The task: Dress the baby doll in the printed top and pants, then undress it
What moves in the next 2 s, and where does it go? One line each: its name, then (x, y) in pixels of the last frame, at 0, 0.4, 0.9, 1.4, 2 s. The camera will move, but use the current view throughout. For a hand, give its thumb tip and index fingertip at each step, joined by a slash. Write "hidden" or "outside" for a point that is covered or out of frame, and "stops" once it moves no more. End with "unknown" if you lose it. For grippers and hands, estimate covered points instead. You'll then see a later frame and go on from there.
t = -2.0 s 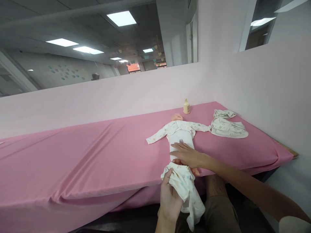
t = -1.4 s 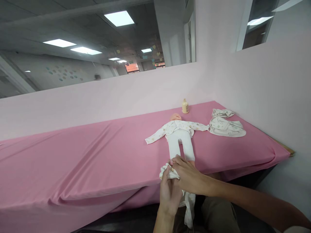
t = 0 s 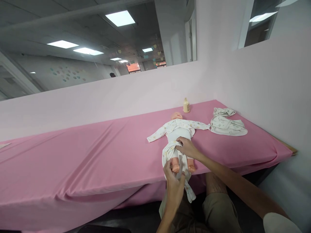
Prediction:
white printed baby pants: (175, 157) (176, 160) (178, 172) (178, 158) (176, 160)
left hand: (182, 171)/(171, 160) (180, 172)/(169, 158) (184, 152)/(182, 150) (173, 138)/(168, 135) (170, 138)/(169, 133)
right hand: (178, 146)/(176, 145) (199, 164)/(198, 165) (187, 191)/(187, 188) unknown

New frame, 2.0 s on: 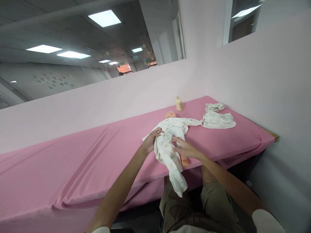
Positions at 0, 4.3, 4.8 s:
white printed baby pants: (169, 157) (183, 154) (182, 154)
right hand: (174, 149)/(170, 140) (205, 146)/(200, 146) (203, 146)/(193, 146)

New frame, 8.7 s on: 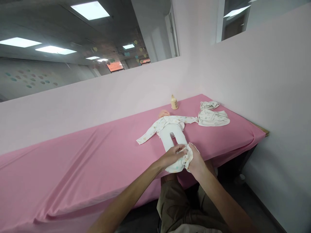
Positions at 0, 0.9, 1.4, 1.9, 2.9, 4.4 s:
white printed baby pants: (182, 161) (187, 153) (187, 153) (183, 149) (184, 151) (178, 148)
left hand: (190, 155)/(189, 149) (183, 156)/(184, 152) (185, 154)/(186, 148) (180, 151)/(181, 143) (182, 156)/(181, 149) (163, 145)/(162, 147)
right hand: (187, 142)/(182, 144) (195, 158)/(190, 157) (189, 158)/(191, 150) (183, 153)/(183, 143) unknown

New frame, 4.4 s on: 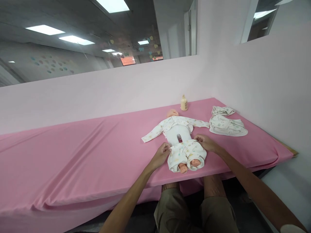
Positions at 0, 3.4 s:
left hand: (171, 149)/(170, 151) (165, 118)/(170, 118)
right hand: (194, 143)/(195, 145) (170, 147)/(173, 145)

